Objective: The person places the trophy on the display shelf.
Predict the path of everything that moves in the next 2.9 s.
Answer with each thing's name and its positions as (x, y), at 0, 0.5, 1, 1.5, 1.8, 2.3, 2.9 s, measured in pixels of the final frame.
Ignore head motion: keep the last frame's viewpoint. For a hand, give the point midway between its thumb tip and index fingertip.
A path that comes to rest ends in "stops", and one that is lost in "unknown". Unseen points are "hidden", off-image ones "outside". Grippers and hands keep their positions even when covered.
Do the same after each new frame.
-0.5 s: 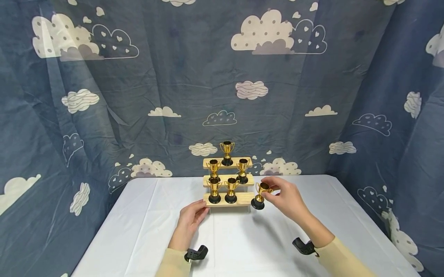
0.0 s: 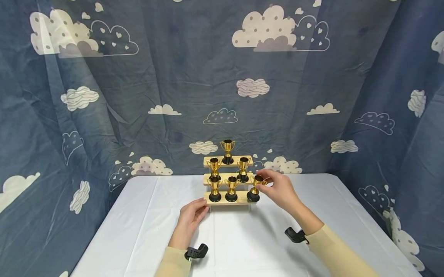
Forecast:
right hand: (262, 179) (256, 178) (254, 180) (253, 180) (254, 179) (261, 179) (270, 186)

